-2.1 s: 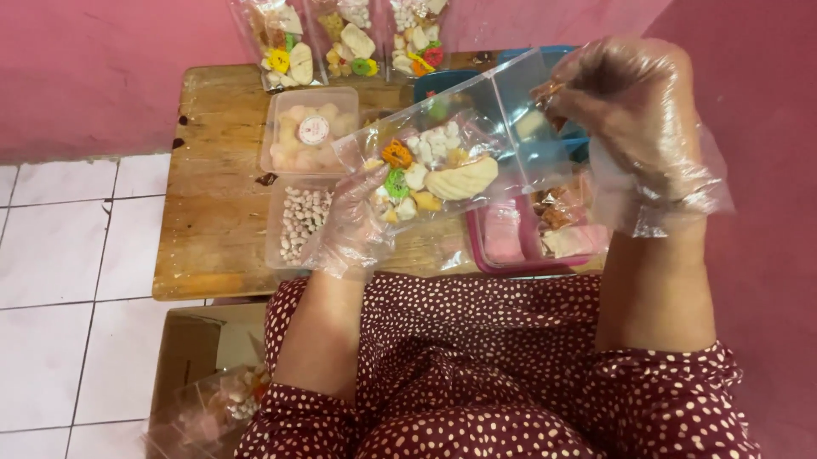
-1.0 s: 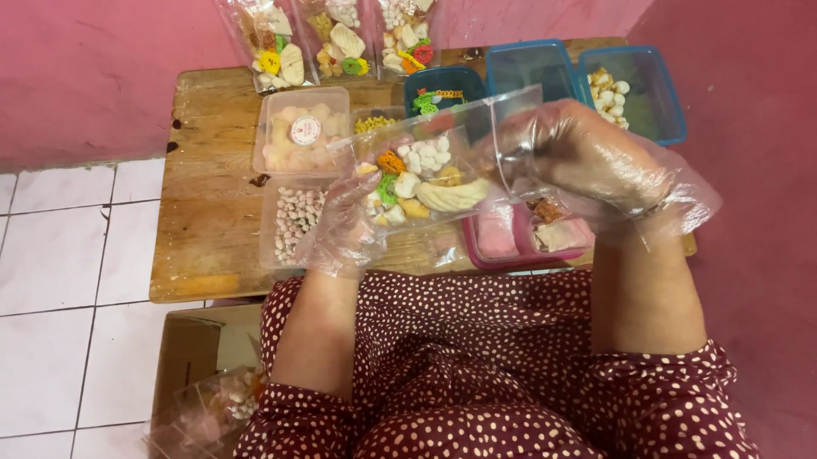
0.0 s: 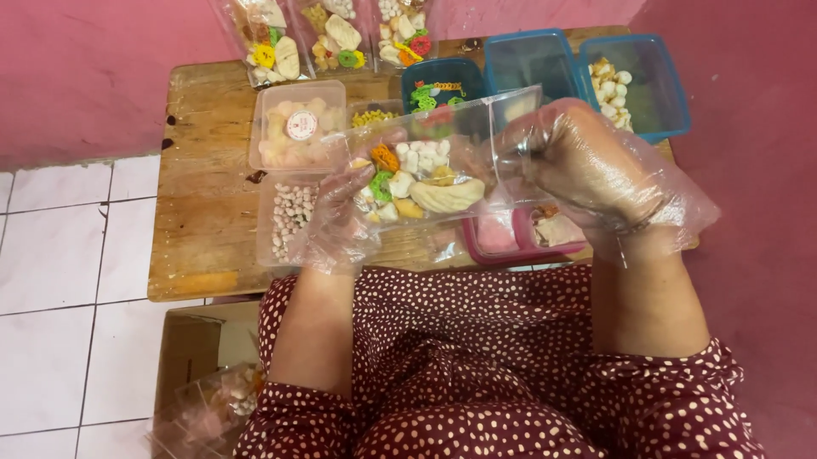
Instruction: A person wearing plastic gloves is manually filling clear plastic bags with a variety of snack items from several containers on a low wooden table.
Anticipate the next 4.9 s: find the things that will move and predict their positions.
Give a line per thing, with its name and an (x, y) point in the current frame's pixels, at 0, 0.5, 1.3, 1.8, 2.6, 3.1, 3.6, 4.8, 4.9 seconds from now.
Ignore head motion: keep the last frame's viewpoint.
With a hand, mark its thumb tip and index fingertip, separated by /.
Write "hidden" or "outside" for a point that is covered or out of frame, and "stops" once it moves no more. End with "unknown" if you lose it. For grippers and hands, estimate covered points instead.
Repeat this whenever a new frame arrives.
clear zip bag of mixed snacks: (431, 163) (417, 134) (412, 133) (408, 134) (416, 123) (422, 136) (428, 142) (432, 146) (433, 150)
small reddish-brown seasoning sachet: (472, 158) (461, 121) (453, 109) (447, 107) (455, 104) (464, 126) (471, 134) (481, 144) (484, 148)
small white seasoning sachet: (558, 229) (558, 229) (558, 229) (564, 209) (574, 174) (530, 64) (507, 85) (518, 109) (521, 110)
left hand: (371, 175)/(396, 136) (343, 159)/(370, 128) (342, 158)/(354, 137) (334, 151)/(348, 137) (343, 149)/(364, 130) (357, 165)/(371, 142) (364, 167)/(377, 141) (370, 170)/(387, 149) (374, 171)/(398, 143)
right hand: (530, 182)/(485, 166) (609, 107)/(605, 86) (517, 201)/(538, 203) (544, 231)/(555, 222) (590, 161)/(581, 147) (589, 64)/(598, 32) (554, 89)/(552, 62) (536, 119)/(535, 103) (541, 122)/(537, 105)

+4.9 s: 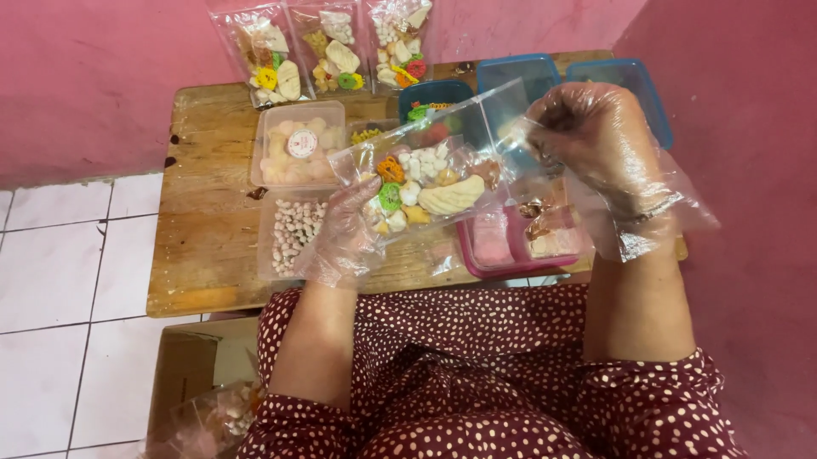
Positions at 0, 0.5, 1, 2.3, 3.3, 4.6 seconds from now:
small white seasoning sachet: (513, 133) (512, 138) (488, 147) (464, 164) (452, 159) (453, 147)
left hand: (374, 185)/(398, 159) (391, 255)/(380, 188) (384, 189)/(408, 158) (377, 184)/(390, 180) (378, 189)/(402, 170) (382, 184)/(396, 173)
right hand: (534, 140)/(530, 124) (535, 141)/(528, 127) (534, 147)/(500, 119) (488, 155)/(496, 136) (522, 127)/(500, 113) (536, 120)/(516, 106)

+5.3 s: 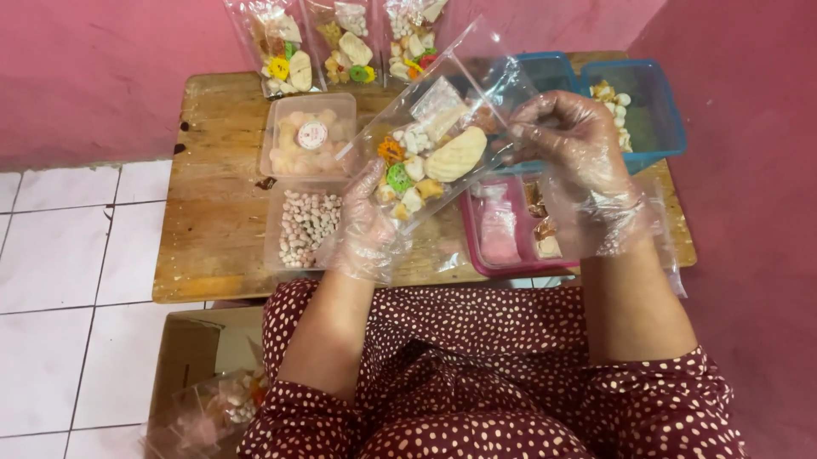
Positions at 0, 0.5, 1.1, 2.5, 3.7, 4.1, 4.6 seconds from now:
clear zip bag of mixed snacks: (437, 138) (481, 171) (444, 198) (437, 193) (445, 205) stops
small reddish-brown seasoning sachet: (483, 117) (522, 139) (454, 166) (448, 163) hidden hidden hidden
small white seasoning sachet: (439, 108) (477, 151) (431, 202) (425, 199) (437, 211) (432, 209) (430, 211)
left hand: (379, 157)/(393, 158) (404, 191)/(423, 177) (445, 188)/(453, 157) (431, 162)/(432, 149) (450, 182)/(451, 172) (443, 177)/(444, 169) (440, 173)/(442, 162)
right hand: (512, 129)/(524, 121) (559, 132)/(564, 119) (489, 165)/(485, 155) (472, 158)/(473, 160) (476, 183)/(471, 178) (479, 190)/(479, 182) (483, 192)/(474, 183)

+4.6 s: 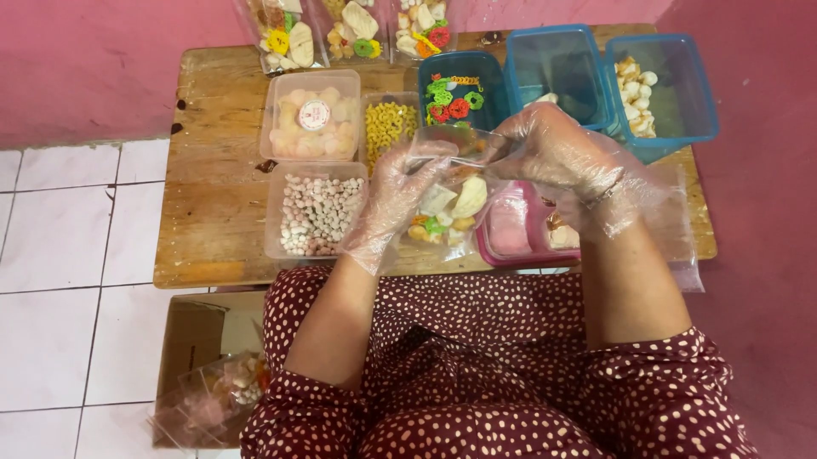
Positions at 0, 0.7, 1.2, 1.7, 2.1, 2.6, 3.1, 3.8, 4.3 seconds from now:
left hand: (448, 160)/(451, 148) (458, 168)/(458, 157) (443, 165)/(443, 156) (450, 167)/(452, 160) (447, 165)/(456, 165) (453, 165)/(455, 167) (438, 154)/(440, 161) (419, 142)/(419, 148) (437, 160)/(423, 143)
right hand: (493, 180)/(483, 170) (480, 181)/(479, 177) (486, 180)/(481, 180) (465, 187)/(472, 182) (470, 184)/(472, 176) (455, 182)/(456, 179) (479, 177)/(477, 171) (493, 175)/(493, 155) (482, 147)/(485, 145)

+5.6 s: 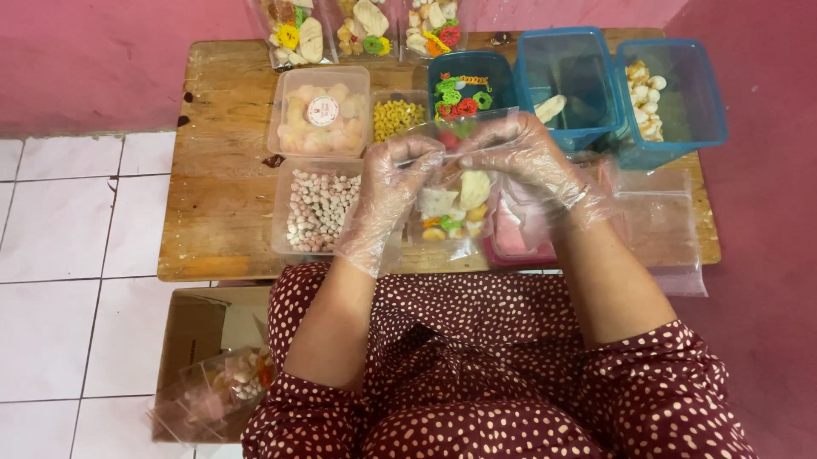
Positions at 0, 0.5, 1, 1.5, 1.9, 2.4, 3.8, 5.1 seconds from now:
clear zip bag of mixed snacks: (454, 189) (454, 194) (462, 204) (457, 200) (450, 200) (451, 205) (449, 168) (126, 292)
small white seasoning sachet: (437, 201) hidden hidden hidden hidden hidden (430, 183) hidden
left hand: (442, 153)/(444, 150) (452, 173)/(453, 169) (464, 178)/(466, 170) (451, 165)/(451, 161) (451, 159)/(453, 156) (446, 165)/(449, 163) (418, 152)/(424, 135) (29, 327)/(27, 300)
right hand: (458, 166)/(463, 154) (474, 174)/(472, 142) (474, 184)/(468, 179) (476, 184)/(472, 176) (463, 180)/(459, 176) (453, 183)/(453, 181) (505, 122)/(503, 123) (306, 238)/(294, 226)

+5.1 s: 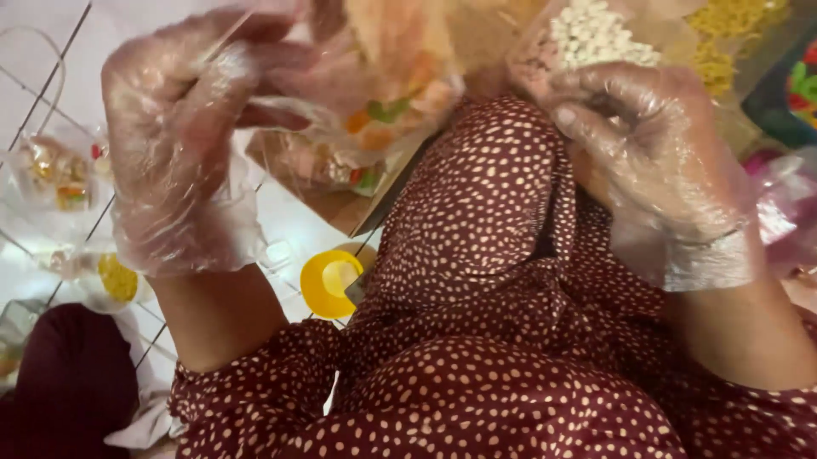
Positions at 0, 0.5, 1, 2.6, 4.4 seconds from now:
clear zip bag of mixed snacks: (370, 70) (288, 143) (284, 174) (297, 156) (566, 279)
left hand: (258, 51)/(265, 10) (268, 166)/(269, 151) (278, 207)/(274, 199) (322, 213)/(313, 203) outside
right hand: (562, 121)/(557, 97) (527, 93)/(527, 72) (484, 101)/(482, 78) (536, 97)/(532, 81) outside

